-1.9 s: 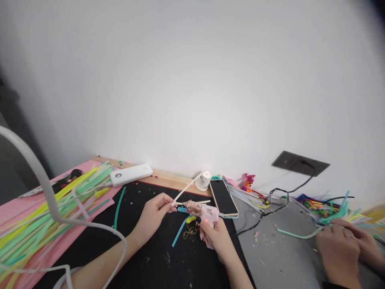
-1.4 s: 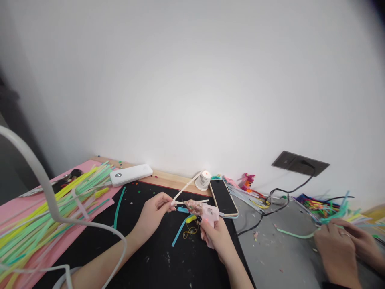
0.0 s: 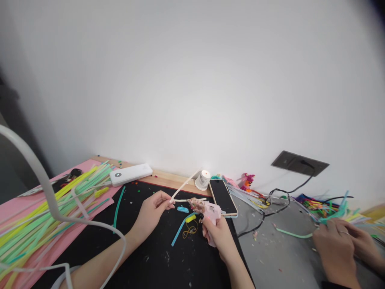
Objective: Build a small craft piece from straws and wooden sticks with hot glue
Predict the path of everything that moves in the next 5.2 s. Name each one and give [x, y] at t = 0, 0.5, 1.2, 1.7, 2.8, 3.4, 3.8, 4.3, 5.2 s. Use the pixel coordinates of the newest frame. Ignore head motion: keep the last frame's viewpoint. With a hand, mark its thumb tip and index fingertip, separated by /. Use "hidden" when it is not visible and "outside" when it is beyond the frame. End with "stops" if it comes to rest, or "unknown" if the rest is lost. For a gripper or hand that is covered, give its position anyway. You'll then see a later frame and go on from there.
pink hot glue gun: [210, 211] [211, 210] [213, 210] [214, 210] [215, 209] [216, 208] [217, 209] stops
right hand: [201, 216]/[204, 230] [202, 214]/[206, 230] [205, 215]/[208, 230] [205, 213]/[208, 228] [207, 213]/[208, 225] [207, 212]/[206, 222] [208, 213]/[207, 224] [209, 212]/[208, 222] [210, 211]/[208, 220]

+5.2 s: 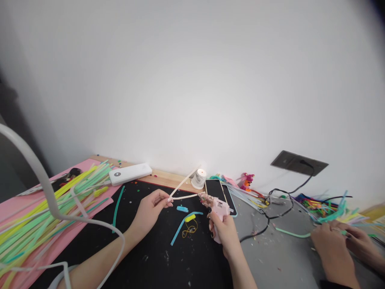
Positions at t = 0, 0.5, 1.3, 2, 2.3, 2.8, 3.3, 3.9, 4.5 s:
pink hot glue gun: [218, 208] [219, 207] [221, 207] [222, 207] [223, 207] [224, 207] [226, 207] [233, 207] [269, 219]
folded cream craft stick: [184, 197] [184, 197] [185, 197] [185, 196] [185, 196] [185, 196] [186, 196] [187, 197] [193, 198]
right hand: [209, 210]/[208, 220] [210, 210]/[208, 220] [211, 210]/[212, 222] [213, 210]/[213, 226] [213, 209]/[214, 226] [214, 210]/[215, 224] [216, 209]/[217, 224] [223, 207]/[220, 216] [260, 223]/[262, 227]

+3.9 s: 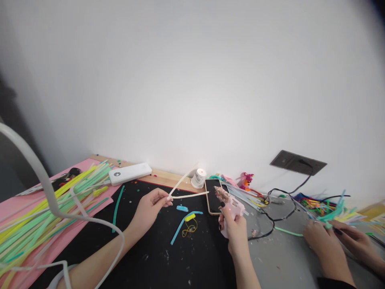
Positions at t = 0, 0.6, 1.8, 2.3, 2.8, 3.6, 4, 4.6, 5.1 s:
pink hot glue gun: [232, 206] [269, 218] [253, 231] stops
folded cream craft stick: [187, 196] [193, 197] [199, 203] [200, 202] [200, 202] [204, 217] [207, 217] [206, 212] [206, 210]
left hand: [171, 197]/[169, 200] [171, 197]/[169, 200] [176, 202]/[173, 206] [179, 207]/[177, 210] [181, 210]/[178, 213] [185, 226]/[181, 227] [185, 225]/[183, 229] [185, 225]/[183, 227] [185, 230]/[186, 230]
right hand: [222, 206]/[220, 215] [259, 222]/[261, 225] [189, 204]/[186, 216] [194, 207]/[190, 219] [194, 208]/[190, 220] [182, 231]/[184, 223] [182, 232]/[185, 223] [185, 225]/[188, 222] [186, 222]/[189, 221]

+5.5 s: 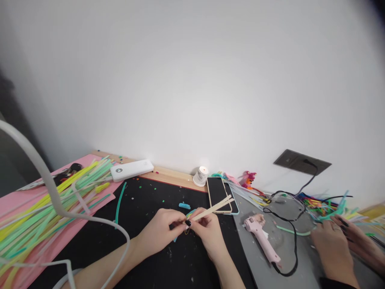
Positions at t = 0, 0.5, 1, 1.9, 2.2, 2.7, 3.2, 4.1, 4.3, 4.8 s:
folded cream craft stick: [208, 211] [208, 210] [207, 211] [205, 212] [202, 212] [201, 211] [199, 214] [199, 220] [199, 220] [201, 225]
left hand: [186, 224]/[185, 232] [186, 220]/[187, 229] [185, 220]/[186, 231] [186, 222]/[186, 228] [187, 221]/[187, 228] [184, 218]/[185, 223] [183, 218]/[186, 221] [186, 224]/[187, 228] [186, 224]/[187, 228] [189, 230]/[189, 234]
right hand: [187, 222]/[190, 222] [192, 216]/[192, 217] [194, 215]/[194, 216] [203, 211]/[203, 212] [196, 215]/[195, 211] [198, 213]/[197, 211] [193, 216]/[193, 217] [204, 221]/[206, 215] [206, 221]/[207, 217] [205, 225]/[211, 221]

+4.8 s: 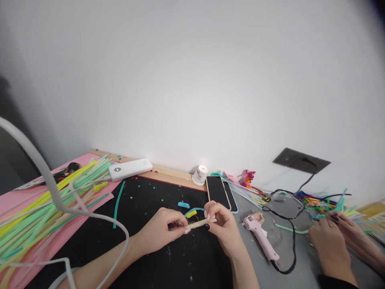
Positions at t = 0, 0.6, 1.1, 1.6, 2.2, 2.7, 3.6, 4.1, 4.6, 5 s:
folded cream craft stick: [200, 223] [196, 219] [194, 218] [194, 215] [192, 218] [192, 218] [191, 216] [189, 216] [189, 214] [190, 212]
left hand: [188, 228]/[189, 232] [186, 224]/[188, 228] [186, 222]/[188, 226] [185, 218]/[186, 225] [182, 218]/[185, 223] [183, 220]/[185, 225] [185, 219]/[185, 225] [186, 219]/[183, 224] [183, 217]/[180, 224] [180, 213]/[178, 221]
right hand: [205, 224]/[210, 220] [207, 213]/[208, 213] [203, 213]/[204, 212] [194, 217]/[193, 214] [190, 218]/[188, 219] [191, 218]/[189, 220] [194, 215]/[193, 219] [195, 216]/[195, 218] [198, 213]/[198, 216] [203, 210]/[203, 213]

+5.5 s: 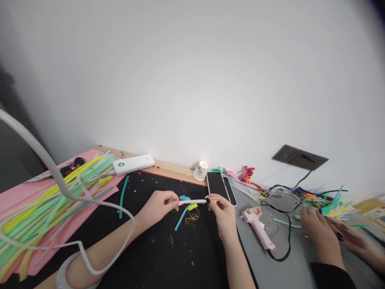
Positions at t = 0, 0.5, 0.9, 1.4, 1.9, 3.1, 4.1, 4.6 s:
folded cream craft stick: [192, 201] [194, 199] [194, 199] [194, 198] [194, 198] [194, 192] [194, 192] [194, 197]
left hand: [179, 202]/[178, 210] [177, 200]/[177, 208] [177, 197]/[176, 206] [176, 193]/[175, 203] [176, 192]/[174, 203] [174, 187]/[172, 196] [175, 188]/[173, 198] [178, 191]/[173, 202]
right hand: [209, 199]/[208, 203] [213, 197]/[212, 200] [213, 197]/[212, 200] [211, 198]/[210, 202] [210, 198]/[210, 201] [227, 194]/[223, 196] [214, 198]/[214, 190] [213, 197]/[210, 197]

